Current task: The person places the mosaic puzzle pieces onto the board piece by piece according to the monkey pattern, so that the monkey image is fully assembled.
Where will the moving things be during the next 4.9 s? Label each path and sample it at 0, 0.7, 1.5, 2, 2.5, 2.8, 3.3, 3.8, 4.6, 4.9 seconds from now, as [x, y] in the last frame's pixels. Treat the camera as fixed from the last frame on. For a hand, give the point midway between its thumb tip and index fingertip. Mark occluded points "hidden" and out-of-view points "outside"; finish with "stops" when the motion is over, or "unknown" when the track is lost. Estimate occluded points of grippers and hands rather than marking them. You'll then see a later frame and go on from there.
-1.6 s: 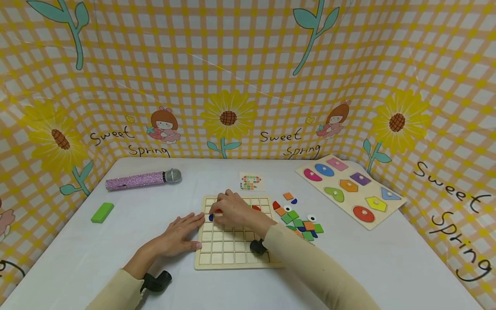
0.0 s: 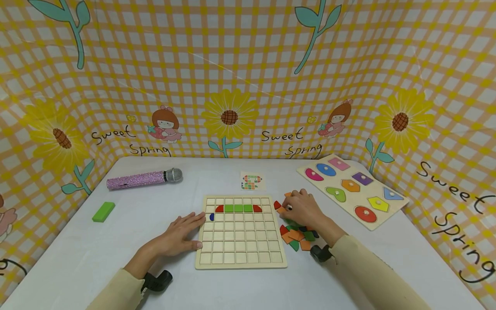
orange square tile: [281, 210] [279, 210] [229, 213] [219, 215] stops
right hand: [294, 211] [292, 210] [243, 211] [234, 214] [234, 214] [235, 215] [237, 214] [264, 205] [299, 206] [301, 208]

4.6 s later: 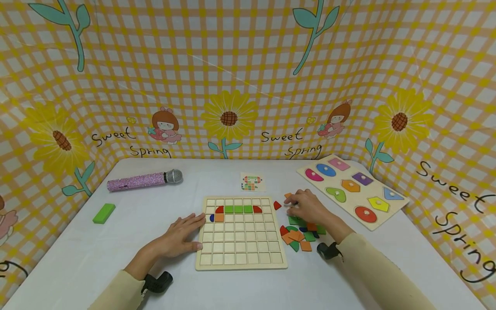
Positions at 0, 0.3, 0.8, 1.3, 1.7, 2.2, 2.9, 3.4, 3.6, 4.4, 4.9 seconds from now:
round white eye tile: hidden [292, 206] [295, 209] [273, 209] [244, 215] [229, 216] stops
right hand: [299, 207] [301, 208] [306, 209] [285, 209] [257, 215] [243, 215] [242, 216] [242, 216] [246, 213] [314, 209] [328, 215]

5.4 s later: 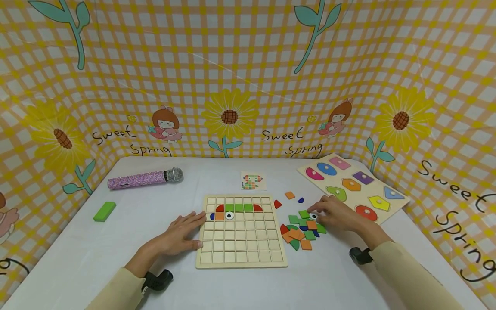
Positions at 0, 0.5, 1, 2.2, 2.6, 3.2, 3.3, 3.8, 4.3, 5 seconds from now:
round white eye tile: [314, 216] [312, 213] [278, 214] [250, 215] stops
right hand: [323, 215] [321, 213] [290, 214] [262, 214] [261, 215] [272, 207] [280, 202] [302, 192] [302, 193] [304, 197]

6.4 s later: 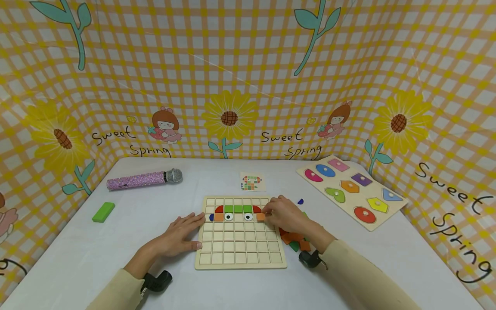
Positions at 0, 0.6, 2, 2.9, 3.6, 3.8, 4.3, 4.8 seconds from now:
blue semicircle tile: [301, 201] [301, 201] [301, 201] [300, 203] [289, 205] [280, 209] [267, 215] [265, 216]
right hand: [277, 216] [273, 215] [315, 200] [311, 204] [299, 205] [291, 209] [279, 215] [277, 215]

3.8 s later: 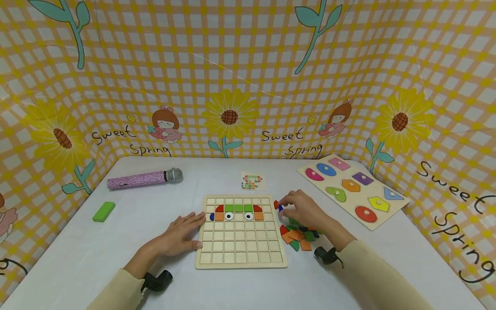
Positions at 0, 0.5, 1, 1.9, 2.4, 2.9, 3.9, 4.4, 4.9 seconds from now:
blue semicircle tile: [281, 208] [268, 214] stops
red quarter-circle tile: [276, 204] [276, 204] [276, 204] [276, 204] [276, 204] [277, 206] [244, 219] [219, 220] [219, 223]
right hand: [292, 208] [280, 215] [278, 215] [285, 209] [293, 207] [291, 207] [259, 219] [234, 220] [233, 223]

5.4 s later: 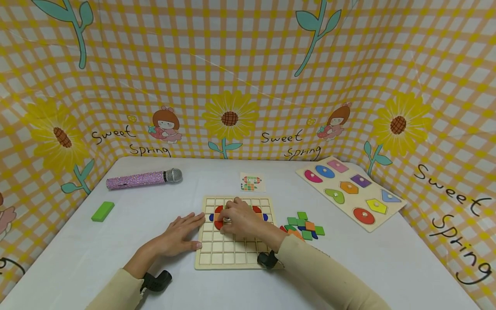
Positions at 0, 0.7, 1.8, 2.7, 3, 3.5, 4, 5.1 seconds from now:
green square tile: [301, 216] [301, 216] [301, 216] [301, 216] [302, 215] [293, 213] [258, 224] [229, 225]
right hand: [234, 226] [235, 224] [293, 213] [319, 214] [317, 214] [308, 213] [274, 223] [247, 224]

